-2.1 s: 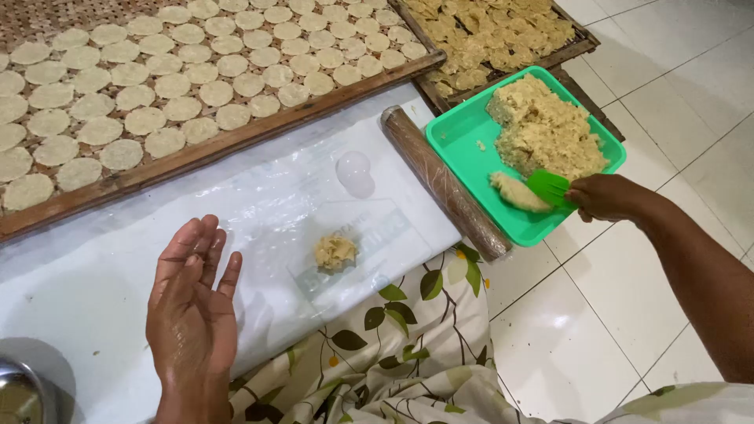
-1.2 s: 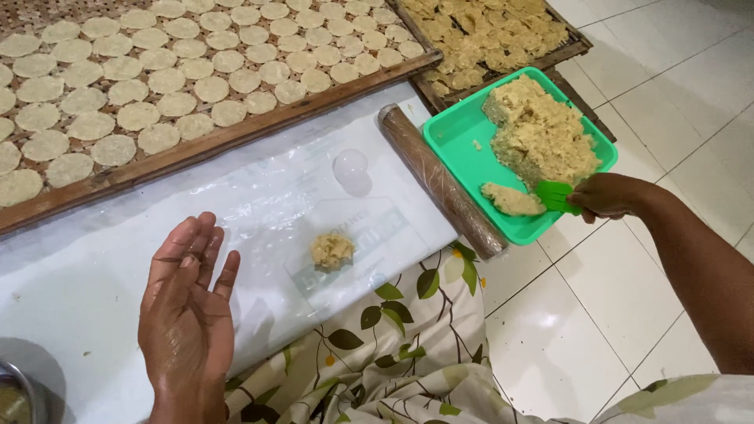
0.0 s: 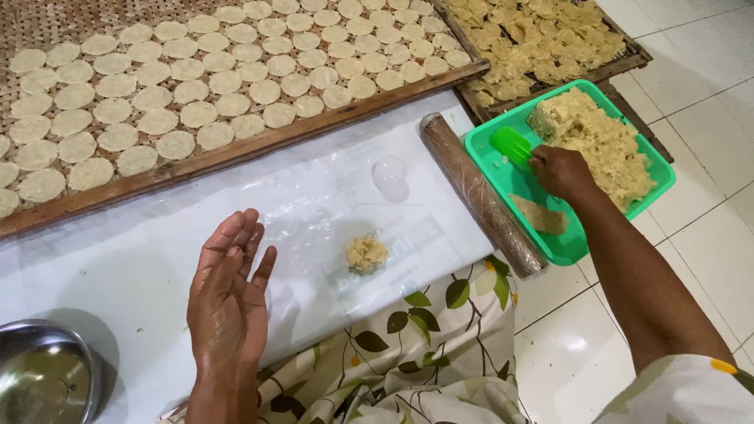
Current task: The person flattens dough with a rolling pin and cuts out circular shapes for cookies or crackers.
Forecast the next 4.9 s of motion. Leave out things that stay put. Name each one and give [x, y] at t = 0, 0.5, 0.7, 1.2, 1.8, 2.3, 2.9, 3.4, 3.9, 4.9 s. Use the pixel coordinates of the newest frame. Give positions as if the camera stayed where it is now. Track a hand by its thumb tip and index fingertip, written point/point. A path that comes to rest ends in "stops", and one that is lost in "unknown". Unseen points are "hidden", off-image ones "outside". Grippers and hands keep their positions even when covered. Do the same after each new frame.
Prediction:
green plastic spatula: [528, 158] [558, 168] [524, 183] [562, 218] [532, 182] [530, 191] stops
oblong piece of dough: [540, 216] [540, 216] [540, 216] [540, 216] [540, 216] [537, 223] [392, 257] [355, 261] [317, 239] [342, 246]
left hand: [234, 248]/[235, 220] [237, 253]/[240, 228] [238, 254]/[241, 226] [235, 256]/[241, 227] [241, 255]/[242, 228] [239, 257]/[244, 228] [240, 257]/[245, 226] [226, 252]/[239, 225] [231, 255]/[236, 230] [243, 252]/[250, 227]
right hand: [530, 162]/[534, 162] [558, 172]/[563, 173] [527, 184]/[528, 186] [565, 216]/[569, 221] [538, 208]/[536, 199] [539, 227]/[550, 210] [410, 240]/[407, 199] [391, 256]/[384, 225] [358, 251]/[356, 237] [464, 210]/[467, 170]

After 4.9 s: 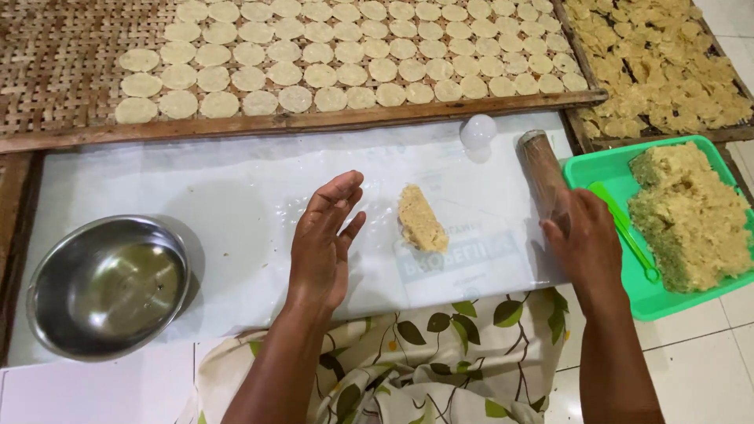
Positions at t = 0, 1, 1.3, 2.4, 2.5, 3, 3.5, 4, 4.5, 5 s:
plastic-wrapped wooden rolling pin: [565, 218] [562, 233] [449, 236] [423, 244] [424, 228] [415, 237] [420, 253] [424, 259] [409, 265] [396, 235]
oblong piece of dough: [422, 219] [422, 219] [422, 219] [422, 219] [422, 219] [422, 219] [422, 219] [422, 219] [422, 219] [430, 239]
left hand: [342, 200]/[351, 180] [386, 263]/[394, 239] [430, 206]/[447, 181] [401, 199]/[394, 166] [391, 180]/[398, 151] [370, 202]/[375, 157] [394, 228]/[389, 185] [426, 268]/[400, 214] [389, 293]/[387, 247] [376, 271]/[362, 223]
right hand: [544, 227]/[562, 188] [535, 267]/[577, 227] [472, 258]/[463, 208] [442, 213]/[439, 184] [436, 188]/[435, 161] [423, 192]/[415, 164] [440, 229]/[435, 194] [451, 275]/[451, 219] [491, 290]/[501, 255] [446, 273]/[450, 256]

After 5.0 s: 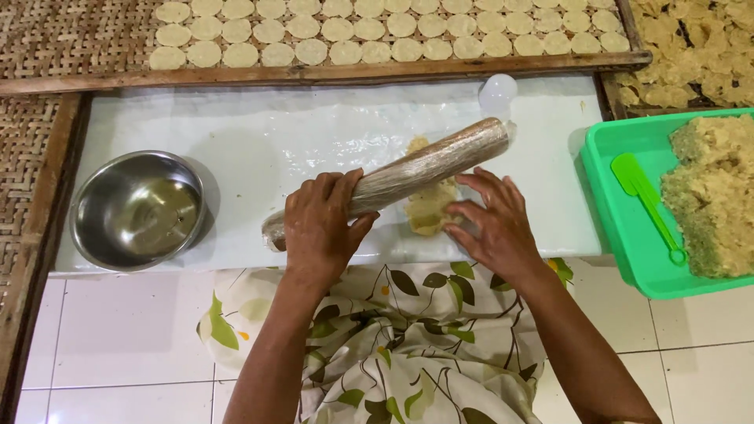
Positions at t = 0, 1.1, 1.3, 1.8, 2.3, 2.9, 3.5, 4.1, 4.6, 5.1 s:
plastic-wrapped wooden rolling pin: [389, 183] [413, 213] [411, 225] [413, 202] [412, 214] [417, 210] [391, 181] [376, 179] [421, 198] [416, 222]
oblong piece of dough: [430, 194] [421, 172] [421, 172] [421, 172] [421, 172] [421, 172] [435, 193] [439, 185] [425, 171] [425, 171]
left hand: [373, 218]/[360, 170] [403, 200]/[387, 164] [407, 224]/[386, 182] [397, 174]/[385, 131] [418, 235]/[400, 179] [410, 253]/[410, 194] [371, 218]/[360, 172] [358, 219]/[345, 173] [415, 217]/[401, 182] [394, 220]/[379, 178]
right hand: [446, 231]/[451, 215] [456, 182]/[449, 157] [466, 195]/[456, 169] [457, 165]/[450, 133] [461, 194]/[463, 151] [471, 221]/[475, 204] [449, 226]/[458, 220] [473, 190]/[458, 185] [463, 174]/[459, 155] [474, 207]/[475, 173]

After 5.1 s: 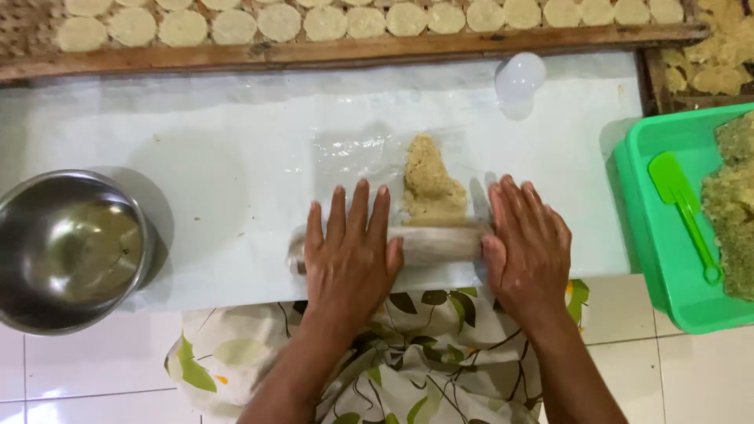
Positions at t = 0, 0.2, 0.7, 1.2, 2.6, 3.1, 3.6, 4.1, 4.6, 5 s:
plastic-wrapped wooden rolling pin: [422, 245] [425, 237] [424, 213] [423, 226] [423, 207] [425, 218] [427, 236] [429, 236] [423, 201] [420, 223]
left hand: [396, 240]/[379, 189] [401, 233]/[382, 181] [390, 186]/[381, 142] [390, 212]/[374, 168] [390, 181]/[385, 132] [392, 197]/[382, 151] [397, 220]/[381, 171] [400, 221]/[384, 166] [377, 148]/[373, 87] [379, 196]/[368, 146]
right hand: [490, 233]/[493, 190] [495, 223]/[498, 182] [481, 183]/[471, 144] [486, 199]/[482, 160] [475, 169]/[469, 131] [481, 190]/[476, 150] [487, 217]/[492, 172] [492, 217]/[498, 170] [486, 147]/[479, 107] [477, 190]/[468, 150]

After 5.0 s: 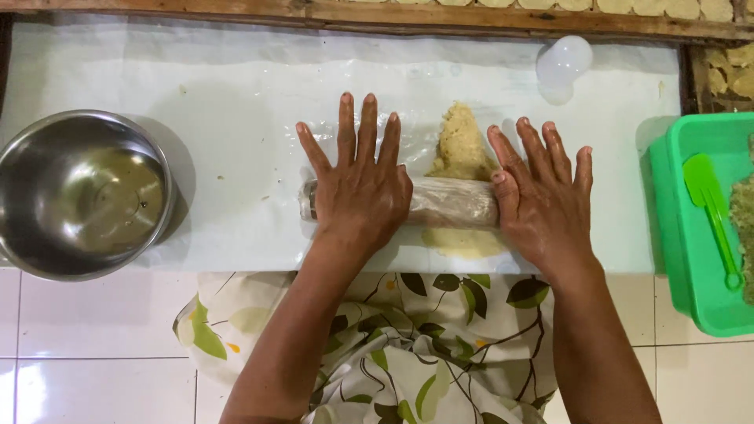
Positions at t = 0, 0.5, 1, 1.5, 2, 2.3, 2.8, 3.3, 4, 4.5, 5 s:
plastic-wrapped wooden rolling pin: [438, 203] [435, 234] [438, 224] [447, 145] [439, 147] [441, 166] [441, 156] [437, 181] [447, 192] [441, 179] [445, 213]
left hand: [398, 171]/[392, 117] [397, 220]/[377, 167] [397, 245]/[393, 191] [415, 186]/[403, 122] [417, 129]/[394, 84] [416, 164]/[397, 114] [412, 119]/[405, 58] [408, 156]/[397, 110] [419, 171]/[407, 118] [410, 151]/[401, 104] [414, 216]/[401, 161]
right hand: [502, 173]/[495, 130] [499, 223]/[506, 176] [494, 245]/[495, 189] [495, 170]/[499, 114] [495, 115]/[483, 90] [506, 139]/[496, 107] [483, 101]/[474, 70] [491, 147]/[478, 107] [502, 170]/[507, 127] [493, 148]/[487, 110] [500, 209]/[516, 162]

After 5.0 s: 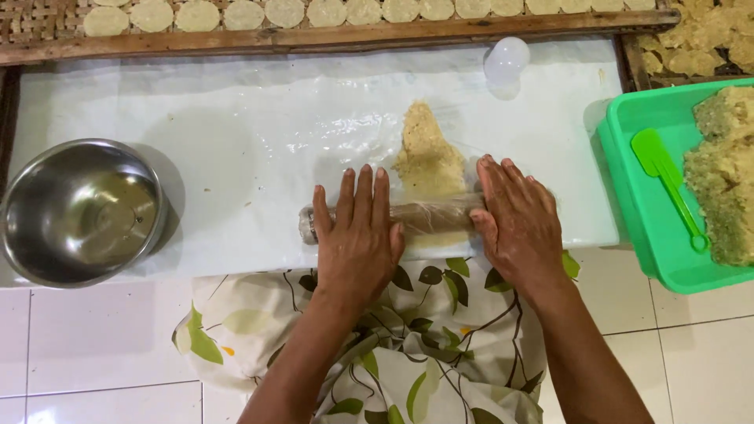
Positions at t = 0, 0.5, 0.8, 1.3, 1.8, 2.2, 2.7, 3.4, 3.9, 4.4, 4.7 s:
plastic-wrapped wooden rolling pin: [424, 218] [428, 222] [424, 157] [408, 135] [396, 144] [394, 145] [395, 144] [403, 165] [420, 173] [421, 189] [431, 210]
oblong piece of dough: [430, 177] [430, 177] [430, 177] [436, 181] [439, 168] [440, 168] [433, 168] [437, 162] stops
left hand: [396, 224]/[378, 174] [407, 244]/[385, 183] [386, 209]/[375, 152] [363, 192]/[336, 125] [359, 199]/[332, 133] [361, 198]/[333, 133] [357, 198]/[330, 134] [364, 205]/[340, 139] [399, 144]/[372, 95] [384, 168]/[372, 134] [396, 210]/[377, 163]
right hand: [475, 209]/[484, 164] [470, 240]/[493, 181] [494, 222]/[509, 186] [454, 235]/[451, 226] [457, 172]/[452, 161] [476, 168]/[452, 143] [425, 198]/[413, 191] [514, 184]/[492, 170] [466, 120]/[457, 94] [474, 146]/[460, 112] [494, 184]/[486, 145]

